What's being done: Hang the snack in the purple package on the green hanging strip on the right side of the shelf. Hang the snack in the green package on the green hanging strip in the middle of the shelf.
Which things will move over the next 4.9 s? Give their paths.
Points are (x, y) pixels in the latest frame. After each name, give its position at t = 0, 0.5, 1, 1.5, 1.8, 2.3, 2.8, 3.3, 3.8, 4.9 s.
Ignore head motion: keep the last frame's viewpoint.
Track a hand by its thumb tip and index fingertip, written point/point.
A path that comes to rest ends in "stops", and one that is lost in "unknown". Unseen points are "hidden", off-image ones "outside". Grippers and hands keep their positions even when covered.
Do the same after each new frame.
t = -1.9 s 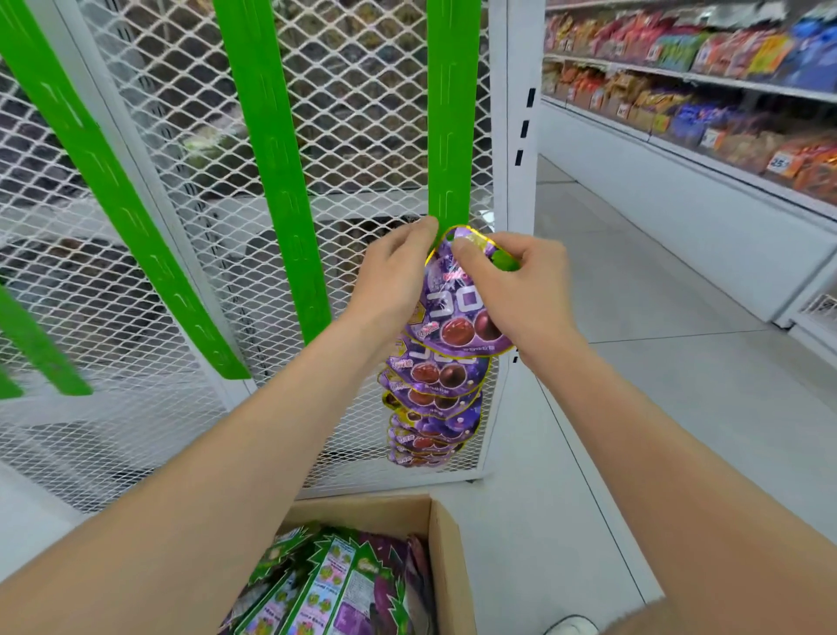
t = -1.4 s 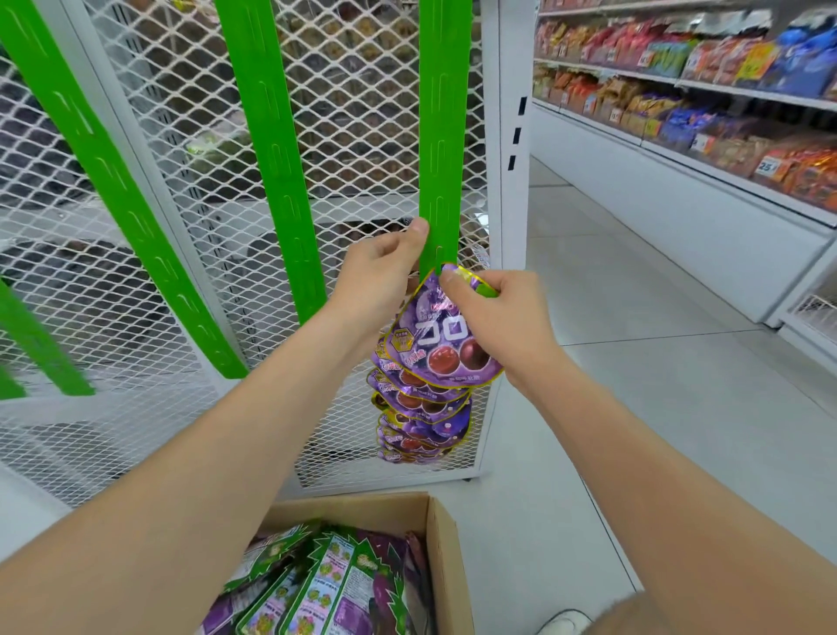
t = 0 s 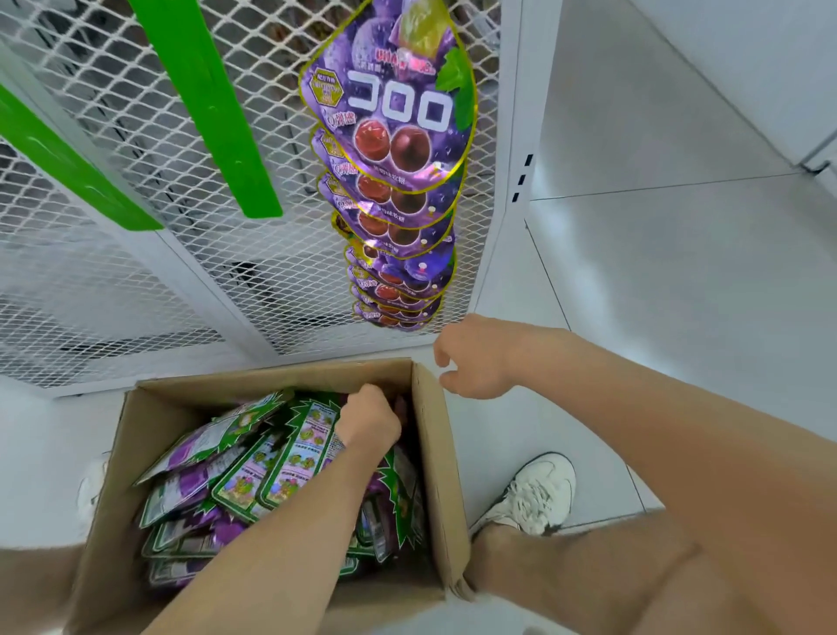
purple grape candy pouch: hidden hidden (367, 357) (361, 259) (404, 103) outside (418, 10) (374, 19) stops
left hand: (402, 404)/(375, 412) (341, 398)/(338, 417) (314, 328)/(312, 347) (303, 243)/(306, 244) (324, 77)/outside outside outside (318, 205)/(343, 186) (325, 503)/(354, 456) (270, 469)/(320, 437)
right hand: (448, 372)/(457, 366) (440, 362)/(438, 355) (402, 360)/(391, 351) (389, 199)/(377, 229) outside/(444, 38) outside outside (439, 214)/(453, 225) (362, 501)/(356, 440) (379, 389)/(343, 394)

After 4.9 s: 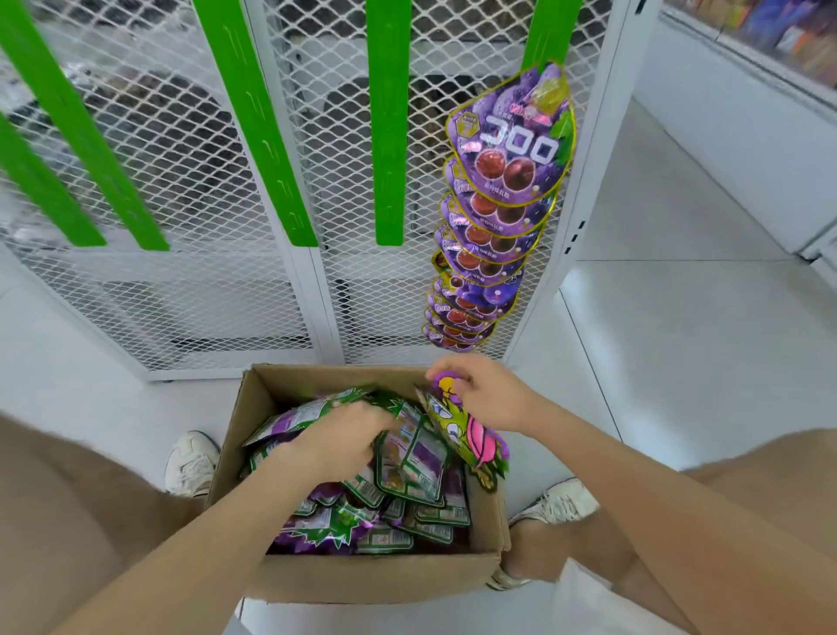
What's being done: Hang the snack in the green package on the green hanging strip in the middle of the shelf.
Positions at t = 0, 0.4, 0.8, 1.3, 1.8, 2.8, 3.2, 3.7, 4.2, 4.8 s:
green cartoon snack packet: (468, 432) (408, 372) (398, 258) (439, 262) (445, 290) (389, 294) (394, 311) (401, 308) (384, 295) (390, 296)
left hand: (366, 439)/(404, 421) (408, 329)/(416, 307) (357, 249)/(340, 219) (414, 187)/(367, 181) (405, 230)/(383, 247) (391, 244)/(387, 273) (385, 256)/(389, 275) (385, 252)/(382, 269) (392, 232)/(384, 264) (396, 222)/(387, 263)
right hand: (464, 380)/(435, 382) (410, 288)/(406, 249) (448, 251)/(454, 244) (449, 254)/(475, 245) (434, 266)/(442, 255) (398, 238)/(414, 263) (388, 259)/(416, 283) (414, 262)/(430, 280) (413, 256)/(439, 283) (410, 261)/(426, 281)

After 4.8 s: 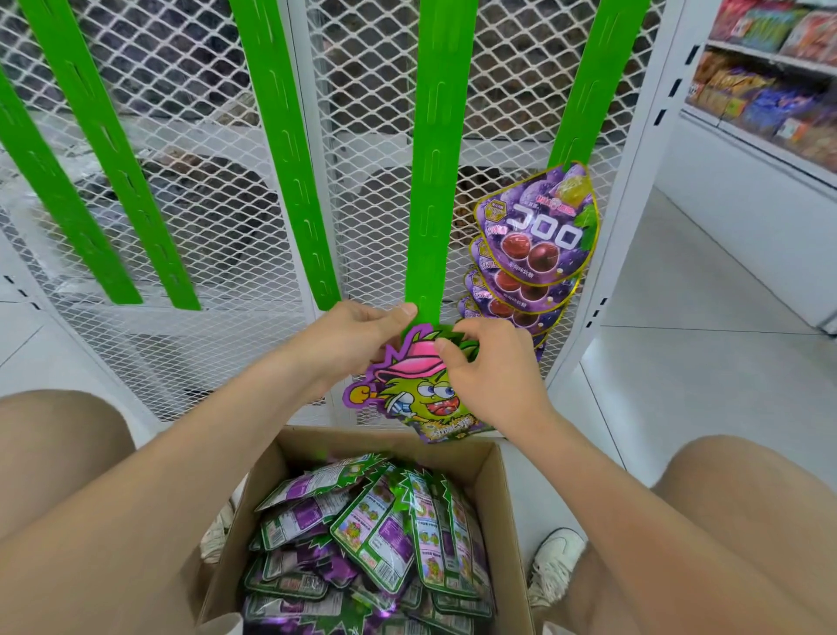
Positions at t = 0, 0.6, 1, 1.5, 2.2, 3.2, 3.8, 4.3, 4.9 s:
green cartoon snack packet: (425, 389) (417, 420) (408, 406) (409, 386) (425, 397) (359, 343) stops
green cartoon snack packet: hidden hidden hidden hidden (432, 529) (427, 530) (421, 440) (404, 390) (460, 309)
left hand: (425, 300)/(412, 334) (414, 314)/(406, 331) (418, 312)/(416, 339) (418, 317)/(417, 341) (430, 321)/(426, 342) (390, 474)/(385, 475) (398, 398)/(392, 385) (433, 357)/(407, 324) (419, 257)/(425, 233)
right hand: (436, 336)/(451, 356) (427, 356)/(432, 356) (437, 349)/(428, 360) (429, 334)/(437, 347) (431, 348)/(451, 352) (446, 541)/(460, 514) (485, 415)/(475, 396) (434, 356)/(441, 364) (471, 271)/(474, 280)

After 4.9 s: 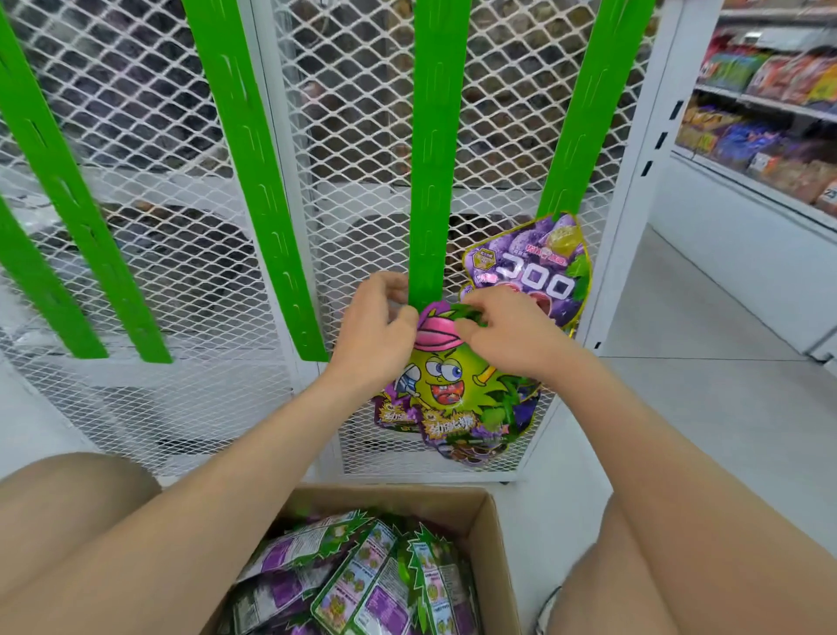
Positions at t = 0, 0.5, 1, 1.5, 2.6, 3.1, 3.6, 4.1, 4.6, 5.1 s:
green cartoon snack packet: (449, 380) (443, 401) (425, 440) (420, 412) (381, 398) stops
green cartoon snack packet: (434, 583) (434, 583) (434, 583) (434, 583) (434, 583) (425, 565) (409, 480) (422, 421) (433, 337) (420, 396)
left hand: (405, 309)/(410, 283) (420, 315)/(421, 343) (402, 325)/(390, 364) (404, 313)/(422, 349) (397, 514)/(398, 511) (371, 532)/(376, 524) (382, 415)/(384, 417) (416, 366)/(413, 352) (409, 297)/(418, 286) (396, 273)/(404, 299)
right hand: (460, 322)/(463, 331) (441, 325)/(459, 347) (420, 343)/(450, 369) (422, 323)/(444, 351) (443, 566)/(465, 569) (445, 605)/(437, 537) (459, 465)/(468, 464) (441, 352)/(440, 348) (443, 273)/(443, 258) (427, 331)/(441, 315)

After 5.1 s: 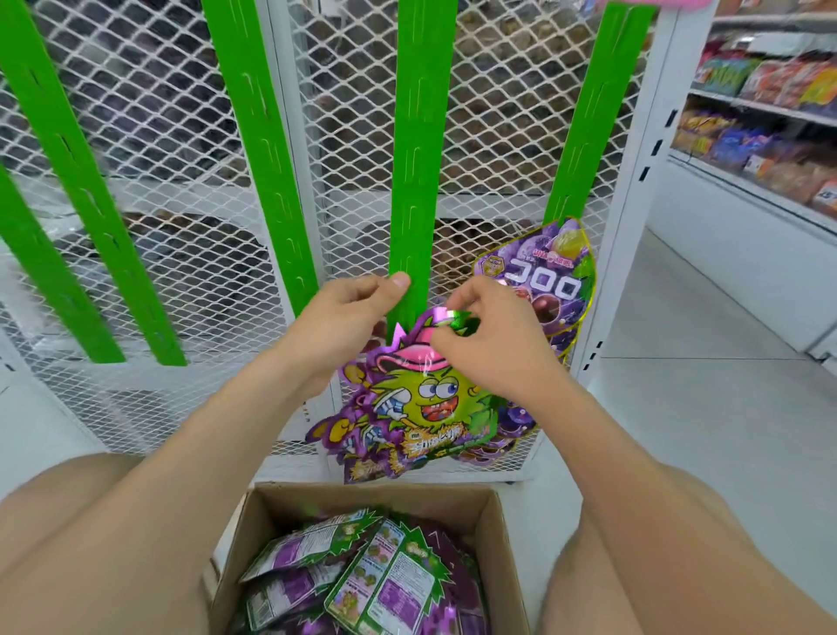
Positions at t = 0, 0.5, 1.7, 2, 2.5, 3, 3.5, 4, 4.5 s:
green cartoon snack packet: (432, 393) (415, 380) (429, 389) (425, 398) (400, 348) (400, 348) (400, 348) (400, 348) hidden
green cartoon snack packet: (387, 580) (387, 580) (387, 580) (387, 580) (387, 580) (378, 588) (387, 523) (398, 399) (426, 383)
left hand: (407, 275)/(415, 301) (416, 287)/(420, 312) (415, 293)/(434, 316) (414, 296)/(406, 330) (377, 446)/(382, 436) (323, 614)/(332, 598) (331, 567)/(350, 508) (350, 397)/(356, 385) (412, 330)/(411, 293)
right hand: (438, 331)/(450, 315) (432, 316)/(439, 295) (432, 311)/(444, 290) (424, 334)/(443, 313) (420, 488)/(410, 489) outside/(377, 582) (428, 515)/(426, 518) (460, 451)/(469, 453) (456, 330)/(453, 315)

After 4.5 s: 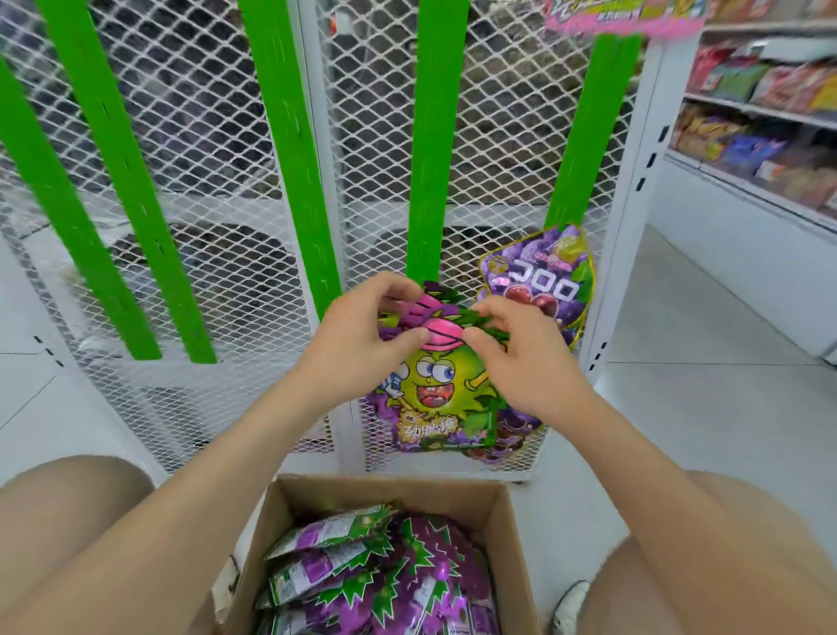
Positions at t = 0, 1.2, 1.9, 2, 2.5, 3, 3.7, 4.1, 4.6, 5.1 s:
green cartoon snack packet: (438, 380) (444, 358) (436, 329) (436, 331) (419, 340) (414, 322) (414, 322) hidden hidden hidden
green cartoon snack packet: (333, 530) (333, 530) (333, 530) (333, 530) (333, 530) (362, 491) (405, 431) (416, 348) (439, 289) (433, 283)
left hand: (425, 329)/(424, 295) (416, 248)/(416, 284) (421, 231)/(436, 279) (423, 234)/(435, 284) (404, 293)/(407, 262) (372, 552)/(356, 534) (366, 383)/(379, 376) (370, 299)/(365, 278) (424, 224)/(432, 210) (426, 207)/(440, 220)
right hand: (466, 329)/(463, 316) (433, 285)/(443, 283) (448, 241)/(447, 245) (448, 243)/(447, 248) (460, 293)/(467, 271) (436, 521)/(460, 518) (447, 413)/(454, 404) (456, 310)/(464, 277) (447, 227)/(469, 228) (449, 194)/(456, 224)

